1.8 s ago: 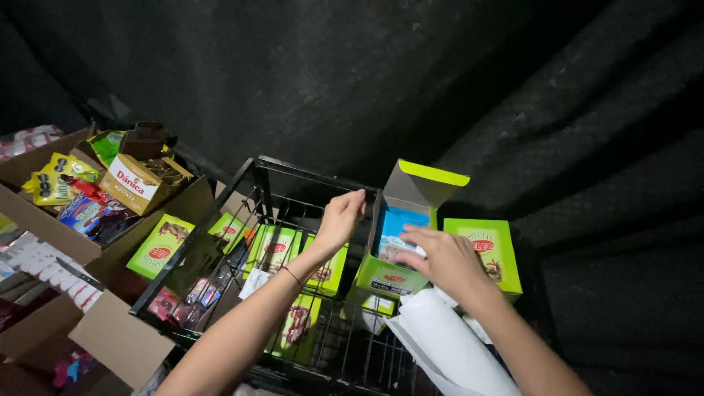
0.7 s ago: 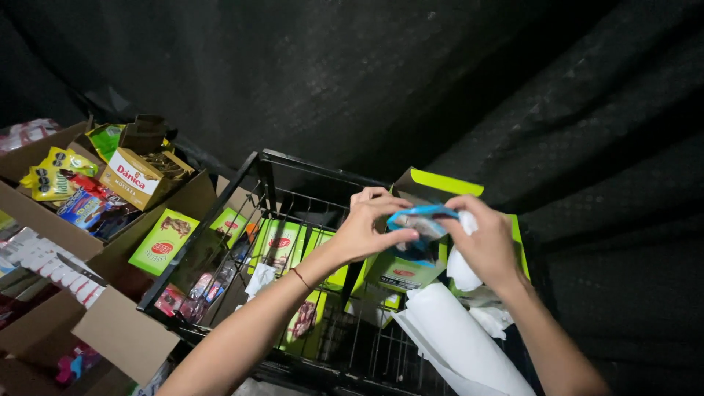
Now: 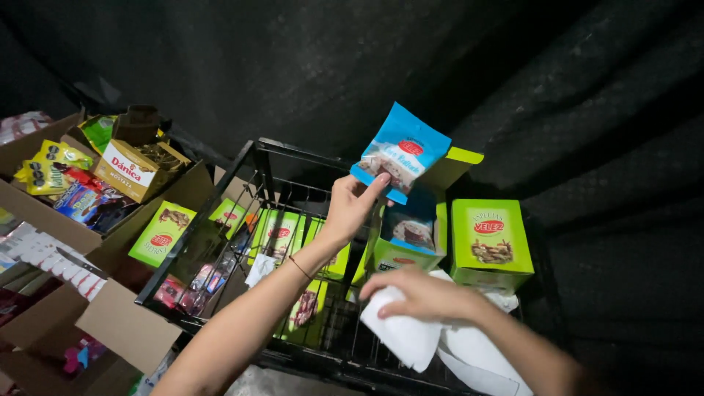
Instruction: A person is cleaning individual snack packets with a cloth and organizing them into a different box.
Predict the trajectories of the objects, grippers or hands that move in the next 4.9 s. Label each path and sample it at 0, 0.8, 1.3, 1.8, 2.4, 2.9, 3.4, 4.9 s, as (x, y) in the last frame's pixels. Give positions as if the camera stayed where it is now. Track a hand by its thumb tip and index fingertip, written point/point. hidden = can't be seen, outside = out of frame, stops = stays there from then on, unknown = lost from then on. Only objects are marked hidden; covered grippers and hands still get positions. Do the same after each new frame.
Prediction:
open green snack box: (409, 236) (409, 236) (409, 236) (409, 236) (398, 236) (401, 237) (401, 239) (372, 251)
blue snack packet: (403, 152) (426, 190) (378, 185) (307, 179) (278, 217) (280, 212) (249, 218) (249, 218)
blue snack packet: (410, 227) (410, 227) (410, 227) (410, 227) (410, 227) (410, 227) (410, 237) (364, 207)
left hand: (395, 176)/(394, 191) (421, 213)/(417, 207) (399, 182)/(388, 200) (308, 165)/(308, 170) (266, 197)/(260, 184) (290, 227)/(295, 209) (324, 212)/(320, 191) (366, 215)/(368, 214)
right hand: (381, 316)/(365, 303) (426, 207)/(436, 189) (446, 199)/(443, 180) (431, 205)/(440, 170) (419, 217)/(426, 189) (417, 223)/(425, 196) (409, 261)/(429, 220) (392, 242)/(393, 215)

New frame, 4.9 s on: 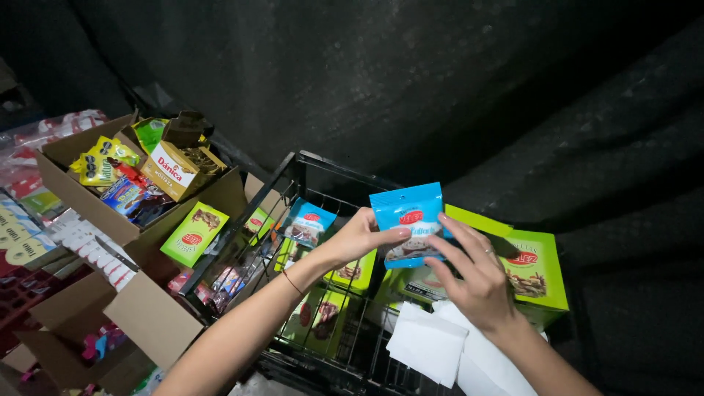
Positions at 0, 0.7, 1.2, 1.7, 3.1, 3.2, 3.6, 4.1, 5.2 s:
open green snack box: (424, 275) (424, 275) (424, 275) (424, 275) (435, 263) (435, 266) (440, 269) stops
blue snack packet: (408, 224) (373, 214) (357, 239) (358, 242) (347, 237) stops
blue snack packet: hidden (442, 248) (442, 248) (442, 248) (431, 250) (439, 240) (437, 225) (423, 218) (286, 280)
left hand: (405, 232)/(406, 231) (378, 197)/(369, 209) (354, 237)/(350, 204) (343, 224)/(346, 195) (421, 246)/(428, 221) (418, 244)/(422, 216) (407, 224)/(424, 241) (421, 230)/(426, 227) (273, 290)/(268, 253)
right hand: (428, 261)/(433, 235) (452, 237)/(453, 214) (457, 235)/(459, 213) (453, 239)/(448, 225) (442, 261)/(459, 266) (439, 250)/(449, 253) (457, 240)/(449, 222) (432, 251)/(434, 230) (449, 239)/(447, 220)

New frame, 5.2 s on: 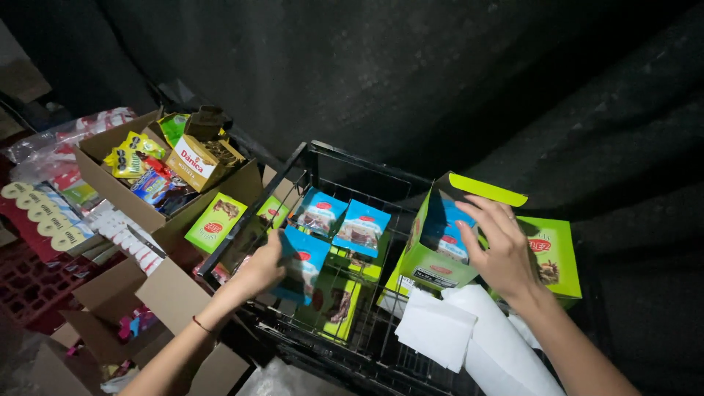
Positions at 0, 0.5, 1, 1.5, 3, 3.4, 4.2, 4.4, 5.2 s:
blue snack packet: (451, 233) (451, 233) (459, 217) (453, 216) (468, 203) (466, 204) (431, 174) (389, 208) (359, 267)
left hand: (288, 274)/(283, 239) (293, 245)/(297, 229) (452, 215)/(475, 189) (445, 213)/(465, 184) (449, 206)/(444, 191) (449, 207)/(446, 190) (427, 175)/(425, 178) (374, 199)/(379, 185) (339, 269)/(348, 225)
right hand: (459, 224)/(456, 205) (459, 225)/(454, 214) (450, 244)/(445, 237) (443, 262)/(439, 248) (472, 202)/(489, 180) (479, 199)/(499, 169) (478, 199)/(494, 180) (476, 199)/(475, 194) (466, 210)/(460, 210)

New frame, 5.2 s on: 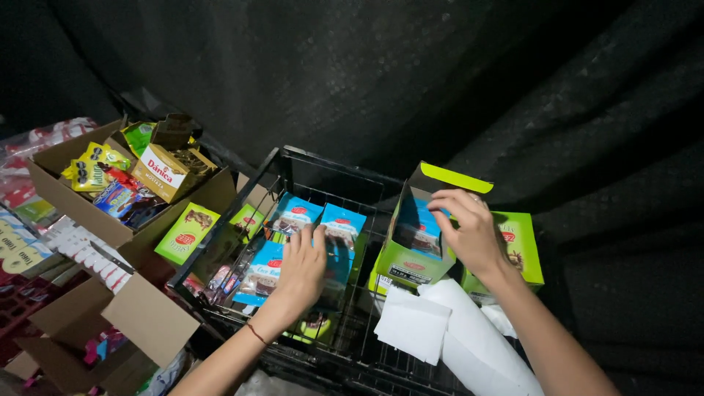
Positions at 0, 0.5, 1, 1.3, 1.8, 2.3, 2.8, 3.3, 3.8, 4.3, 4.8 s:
open green snack box: (420, 240) (416, 247) (419, 235) (418, 234) (415, 243) (411, 249) (416, 247) (418, 244) (419, 244) (418, 241) (404, 273)
blue snack packet: (333, 270) (311, 259) stops
blue snack packet: (424, 231) (424, 220) (428, 220) (426, 221) (424, 211) (414, 190) (416, 204) (402, 197) (401, 200) (397, 191) (402, 201)
left hand: (315, 273)/(323, 229) (418, 210)/(438, 177) (407, 207)/(427, 165) (410, 209)/(428, 168) (415, 206)/(419, 170) (404, 183)/(423, 197) (393, 185)/(406, 198) (383, 179)/(398, 191) (382, 183)/(394, 190) (380, 174)/(390, 174) (389, 181)/(397, 180)
right hand: (435, 209)/(429, 209) (431, 235)/(431, 230) (427, 267)/(417, 245) (434, 267)/(423, 253) (437, 215)/(425, 201) (425, 211)/(419, 200) (444, 196)/(447, 182) (460, 214)/(456, 182) (462, 204)/(457, 181) (461, 200)/(471, 180) (447, 227)/(442, 199)

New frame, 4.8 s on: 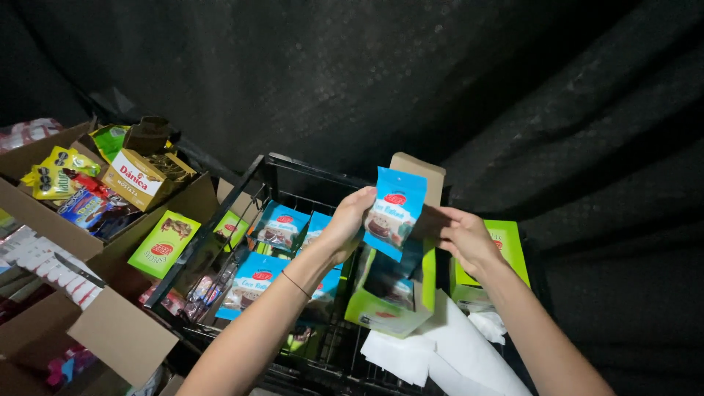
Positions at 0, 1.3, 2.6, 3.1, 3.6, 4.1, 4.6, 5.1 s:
blue snack packet: (394, 212) (405, 202) (370, 246) (375, 260) stops
blue snack packet: (393, 283) (393, 283) (393, 283) (394, 283) (389, 274) (401, 265) (434, 204) (421, 187)
left hand: (379, 191)/(386, 189) (384, 189)/(385, 183) (323, 238)/(321, 211) (332, 207)/(335, 188) (424, 212)/(427, 213) (419, 208)/(420, 211) (415, 196)/(416, 232) (415, 194)/(408, 211)
right hand: (436, 236)/(431, 208) (424, 213)/(429, 233) (391, 256)/(388, 253) (382, 285)/(380, 275) (390, 302)/(393, 284) (400, 254)/(411, 255) (458, 213)/(457, 215) (405, 227)/(408, 223)

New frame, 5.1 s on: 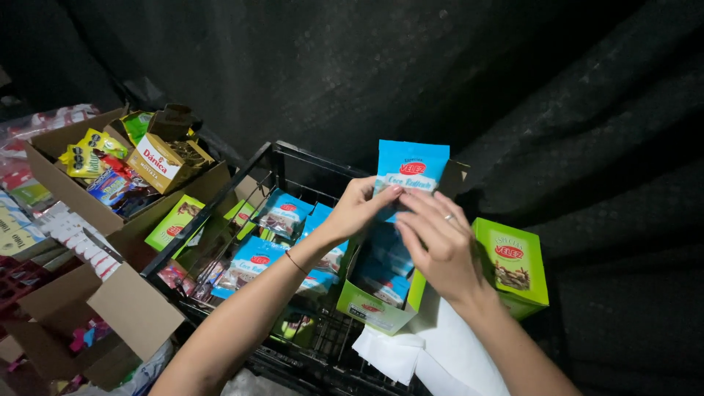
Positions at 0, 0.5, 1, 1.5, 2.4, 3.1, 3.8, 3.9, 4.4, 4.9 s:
blue snack packet: (410, 179) (416, 198) (337, 167) (287, 212) (283, 217) stops
blue snack packet: (384, 283) (384, 283) (384, 283) (384, 283) (380, 281) (382, 274) (381, 278) (384, 267) (404, 219) (398, 193)
left hand: (405, 187)/(398, 204) (417, 204)/(409, 211) (329, 149)/(326, 167) (284, 201)/(277, 190) (391, 219)/(389, 220) (390, 225)/(383, 237) (390, 219)/(387, 224) (384, 208)/(391, 212) (400, 222)/(395, 219) (388, 200)/(380, 186)
right hand: (393, 220)/(396, 216) (417, 210)/(442, 200) (423, 206)/(434, 196) (423, 207)/(422, 199) (379, 285)/(389, 273) (391, 300)/(388, 290) (381, 284)/(392, 272) (382, 267)/(393, 258) (402, 221)/(418, 210) (412, 210)/(442, 180)

